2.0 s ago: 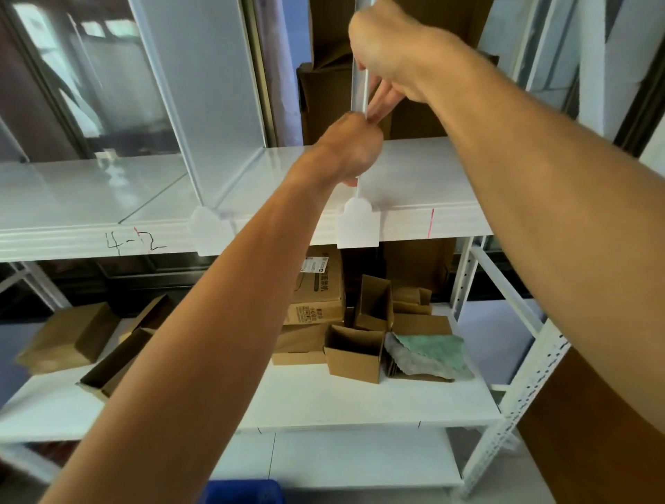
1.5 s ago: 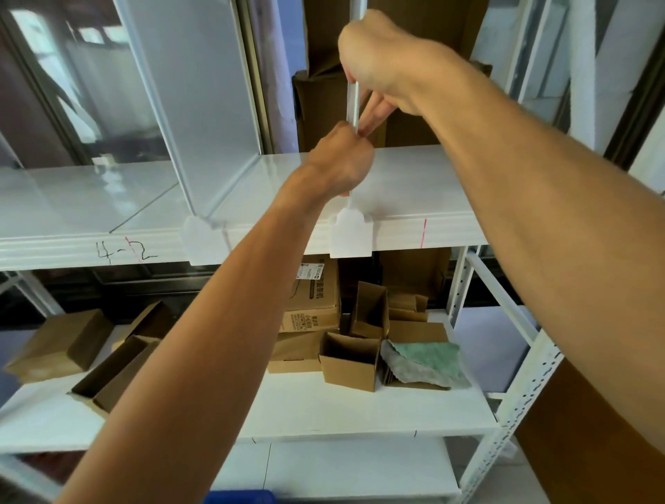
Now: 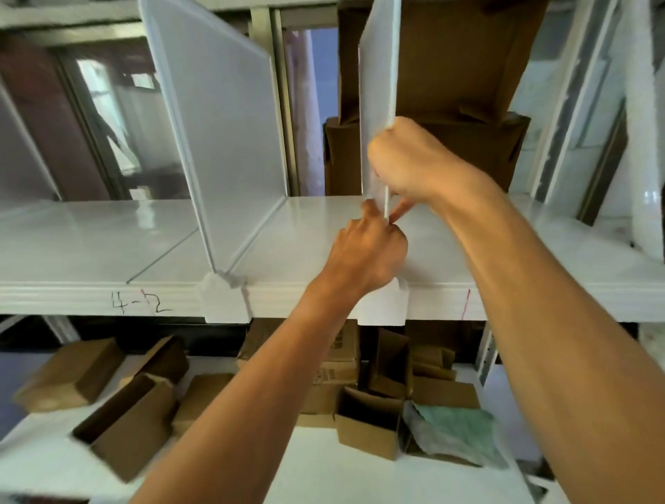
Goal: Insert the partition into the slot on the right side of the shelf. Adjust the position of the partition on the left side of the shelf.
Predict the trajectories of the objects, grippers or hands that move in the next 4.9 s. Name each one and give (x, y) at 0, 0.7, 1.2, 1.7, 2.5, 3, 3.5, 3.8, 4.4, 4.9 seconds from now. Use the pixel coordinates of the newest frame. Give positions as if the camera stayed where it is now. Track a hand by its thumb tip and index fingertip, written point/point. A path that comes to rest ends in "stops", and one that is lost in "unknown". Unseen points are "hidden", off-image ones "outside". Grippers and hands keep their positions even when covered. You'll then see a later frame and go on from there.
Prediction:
translucent white partition panel: (378, 106) (377, 111) (375, 133) stops
translucent white partition panel: (19, 156) (19, 156) (19, 156) (19, 156) (19, 156) (19, 156) (19, 156) outside outside outside
left hand: (385, 230)/(385, 202) (378, 239)/(373, 230) (343, 377)/(306, 319) outside outside outside outside outside outside outside
right hand: (376, 150)/(364, 163) (376, 158)/(371, 157) (366, 313)/(375, 262) outside outside outside outside outside outside outside

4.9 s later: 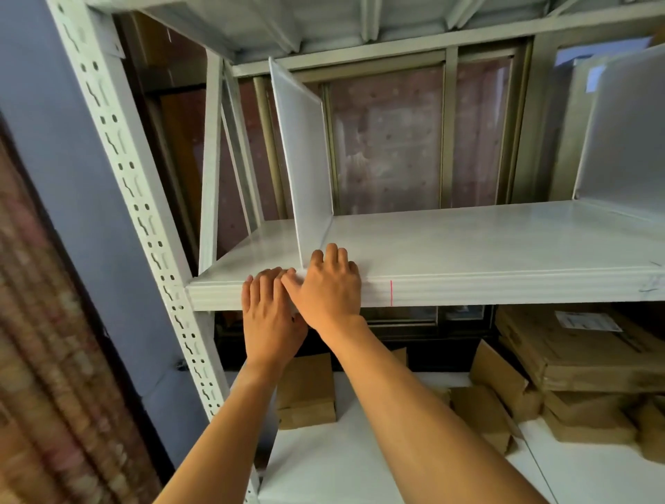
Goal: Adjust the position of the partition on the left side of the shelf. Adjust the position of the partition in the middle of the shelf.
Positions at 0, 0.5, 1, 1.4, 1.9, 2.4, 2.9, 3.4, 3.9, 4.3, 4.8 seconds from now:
translucent white partition panel: (306, 164) (307, 165) (344, 160) (346, 159) (348, 159) (379, 150) (385, 152) (381, 159) (385, 163) stops
left hand: (299, 303)/(287, 276) (282, 314)/(287, 276) (294, 313)/(286, 277) (332, 321)/(319, 280) (348, 310)/(333, 267) (379, 309)/(364, 265) (390, 310)/(370, 267) (405, 318)/(374, 269) (420, 304)/(368, 269) (517, 334)/(503, 303) outside
right hand: (291, 266)/(321, 260) (291, 266)/(321, 259) (334, 262)/(366, 248) (341, 220)/(348, 227) (341, 223)/(351, 239) (377, 225)/(387, 243) (383, 229)/(392, 245) (456, 271)/(450, 251) (588, 312)/(583, 263) outside outside

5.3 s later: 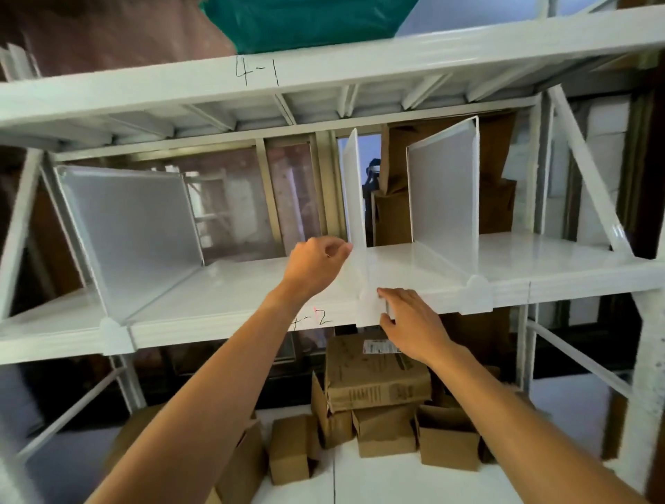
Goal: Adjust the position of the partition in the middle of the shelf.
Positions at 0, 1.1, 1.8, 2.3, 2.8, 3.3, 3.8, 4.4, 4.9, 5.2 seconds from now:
translucent white partition panel: (354, 203) (357, 192) (349, 195) (315, 198) (311, 202) (310, 208) (309, 209) (311, 208) (311, 214) (317, 217)
left hand: (350, 241)/(346, 246) (373, 244)/(359, 203) (361, 243)/(352, 211) (319, 248)/(309, 214) (315, 248)/(309, 223) (325, 260)/(319, 258) (313, 288)/(312, 296) (314, 285)/(310, 301) (313, 285)/(306, 298) (317, 290)/(311, 301)
right hand: (380, 311)/(380, 284) (371, 311)/(383, 295) (356, 309)/(368, 297) (314, 310)/(327, 300) (310, 308)/(324, 299) (329, 308)/(324, 296) (327, 308)/(322, 294) (330, 330)/(328, 286) (389, 340)/(390, 295) (440, 309)/(437, 282)

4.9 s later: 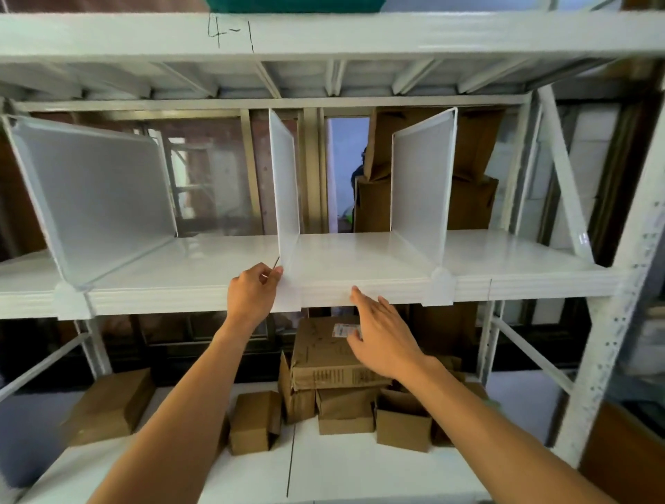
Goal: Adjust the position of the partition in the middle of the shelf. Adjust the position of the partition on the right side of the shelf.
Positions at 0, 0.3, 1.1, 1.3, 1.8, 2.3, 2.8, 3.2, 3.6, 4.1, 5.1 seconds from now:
translucent white partition panel: (421, 187) (421, 187) (424, 186) (422, 185) (418, 187) (428, 184) (479, 183) (475, 182) (470, 185) (464, 182) (467, 189)
left hand: (279, 264)/(272, 277) (282, 269)/(276, 279) (451, 305)/(429, 268) (447, 308)/(432, 265) (430, 313)/(419, 279) (440, 310)/(429, 274) (495, 308)/(484, 274) (495, 308)/(488, 275) (493, 307)/(485, 277) (491, 306)/(480, 279) (480, 307)/(472, 288)
right hand: (348, 324)/(354, 280) (400, 297)/(401, 271) (449, 229)/(451, 233) (441, 224)/(444, 221) (438, 224)/(438, 215) (448, 223)/(447, 216) (509, 222)/(506, 214) (508, 220)/(501, 213) (502, 216)/(497, 209) (494, 217)/(489, 210) (493, 223)/(494, 239)

